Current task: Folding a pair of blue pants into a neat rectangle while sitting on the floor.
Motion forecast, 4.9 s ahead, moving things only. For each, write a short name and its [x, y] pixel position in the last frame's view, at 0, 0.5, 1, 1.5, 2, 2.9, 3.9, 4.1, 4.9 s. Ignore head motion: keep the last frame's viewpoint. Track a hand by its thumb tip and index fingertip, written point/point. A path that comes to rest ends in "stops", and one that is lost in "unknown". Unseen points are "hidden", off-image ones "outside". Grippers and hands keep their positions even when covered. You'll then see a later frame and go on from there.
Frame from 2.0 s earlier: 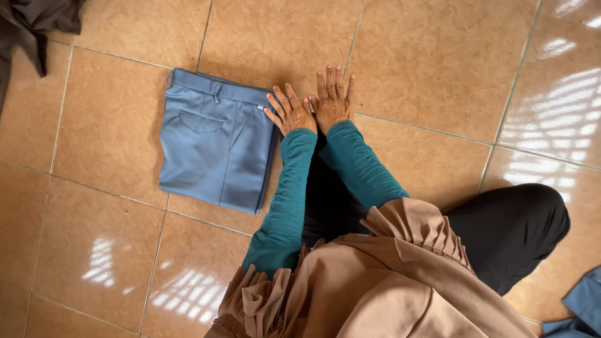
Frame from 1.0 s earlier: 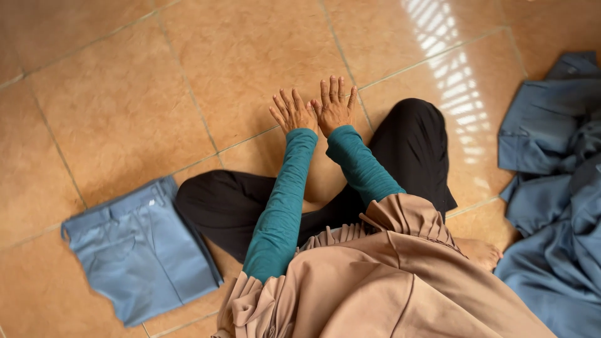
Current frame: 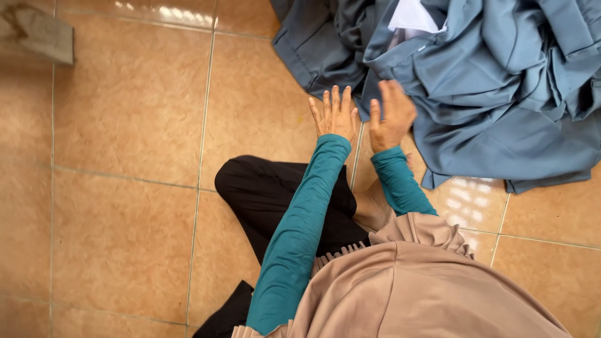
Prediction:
blue pants: [446, 61] [434, 52] [337, 78] [286, 104] [297, 104] [264, 125] [247, 109] [240, 103] [162, 197]
left hand: [354, 110]/[348, 88] [363, 79]/[341, 66] [250, 114]/[246, 122] [205, 115]/[208, 104] [273, 133]/[275, 128] [178, 159]/[187, 153] [175, 149]/[156, 146] [180, 162]/[164, 160] [143, 300]/[130, 309]
right hand: [375, 100]/[383, 82] [405, 74]/[427, 30] [280, 124]/[268, 102] [361, 72]/[335, 58] [342, 65]/[332, 50] [205, 164]/[201, 157] [279, 138]/[283, 139] [266, 130]/[271, 132] [186, 220]/[189, 220]

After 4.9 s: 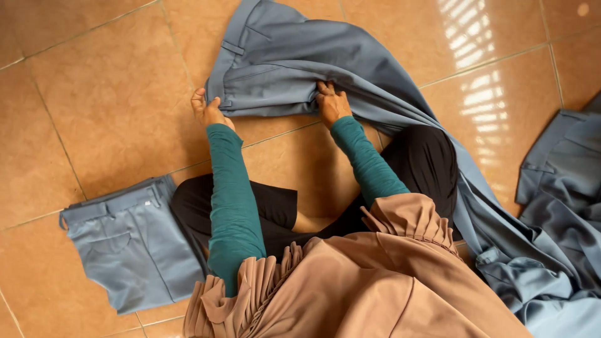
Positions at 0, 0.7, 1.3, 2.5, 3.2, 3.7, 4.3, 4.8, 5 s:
blue pants: [352, 70] [314, 103] [292, 99] [240, 115] [249, 116] [249, 119] [232, 104] [234, 98] [229, 115]
left hand: [217, 99]/[203, 90] [208, 137]/[228, 149] [228, 113]/[243, 122] [244, 152]/[218, 163] [262, 157]/[257, 151] [226, 155]/[249, 147] [200, 113]/[194, 117] [163, 141]/[149, 154] [174, 154]/[163, 169]
right hand: [320, 102]/[318, 103] [273, 135]/[276, 132] [353, 129]/[354, 126] [344, 161]/[340, 148] [329, 135]/[328, 137] [325, 174]/[328, 172] [373, 108]/[373, 115] [377, 116]/[372, 124] [371, 142]/[363, 144]

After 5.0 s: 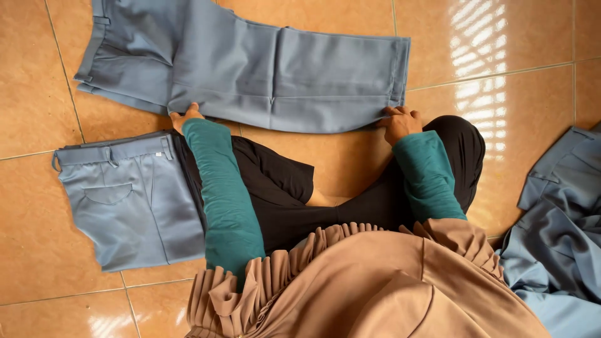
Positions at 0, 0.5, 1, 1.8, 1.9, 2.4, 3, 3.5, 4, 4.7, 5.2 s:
blue pants: [249, 75] [249, 72] [243, 71] [243, 72] [241, 73] [244, 73] [244, 73] [244, 73] [244, 73] [250, 73] [317, 76]
left hand: [188, 102]/[171, 118] [198, 94]/[183, 78] [286, 88]/[274, 68] [290, 82]/[277, 65] [289, 82]/[277, 65] [340, 87]/[342, 65] [304, 51]/[299, 25] [305, 58]/[289, 38] [307, 84]/[298, 66] [305, 100]/[292, 84] [385, 104]/[377, 95]
right hand: [389, 125]/[380, 127] [404, 90]/[412, 85] [388, 89]/[403, 90] [392, 90]/[412, 85] [391, 92]/[404, 93] [343, 79]/[348, 60] [385, 66]/[398, 49] [385, 65]/[398, 49] [381, 83]/[394, 66] [392, 98]/[402, 94] [491, 98]/[482, 77]

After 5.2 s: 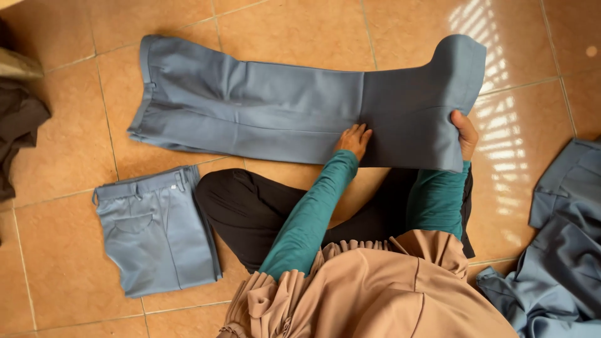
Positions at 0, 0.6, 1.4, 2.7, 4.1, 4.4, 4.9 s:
blue pants: [305, 111] [275, 107] [269, 111] [290, 108] [315, 99] [309, 91] [284, 106]
left hand: [372, 130]/[366, 123] [280, 114]/[296, 113] [273, 124]/[265, 113] [351, 129]/[344, 108] [219, 134]/[211, 142] [233, 126]/[228, 129] [171, 140]/[190, 146]
right hand: [456, 116]/[447, 99] [318, 127]/[321, 98] [371, 126]/[380, 124] [395, 97]/[403, 80] [250, 130]/[242, 117] [250, 108]/[245, 98] [223, 159]/[218, 148]

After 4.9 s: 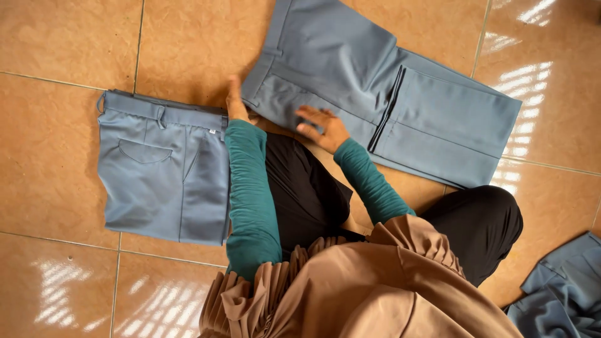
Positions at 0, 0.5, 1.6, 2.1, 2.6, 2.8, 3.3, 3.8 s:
blue pants: [376, 94] [369, 91] [369, 91] [360, 94] [400, 116] [420, 136] [375, 115] [403, 116]
left hand: [232, 75]/[239, 87] [244, 90]/[210, 70] [383, 131]/[386, 108] [378, 150]/[381, 129] [373, 169]/[387, 144] [386, 185]/[399, 164] [390, 185]/[378, 188] [376, 158]/[385, 156]
right hand: [297, 127]/[294, 111] [396, 108]/[411, 94] [472, 129]/[486, 119] [465, 154]/[484, 150] [524, 192]/[535, 168] [549, 195]/[563, 171] [402, 122]/[411, 103] [425, 155]/[434, 134]

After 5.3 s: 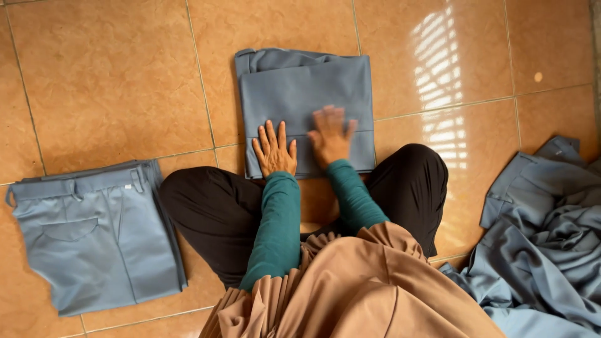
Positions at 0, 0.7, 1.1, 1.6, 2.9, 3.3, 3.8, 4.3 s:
blue pants: [306, 113] [306, 113] [306, 113] [306, 112] [306, 105] [306, 105] [306, 119] [247, 137]
left hand: [295, 141]/[282, 122] [291, 138]/[279, 120] [290, 138]/[279, 119] [290, 138]/[280, 118] [293, 138]/[282, 119] [272, 134]/[244, 124] [283, 147]/[265, 146] [245, 135]/[206, 136]
right hand: [308, 132]/[316, 111] [315, 87]/[313, 66] [335, 68]/[332, 55] [329, 81]/[340, 71] [339, 122]/[353, 105] [339, 116]/[354, 97] [322, 182]/[325, 136] [314, 165]/[313, 165]

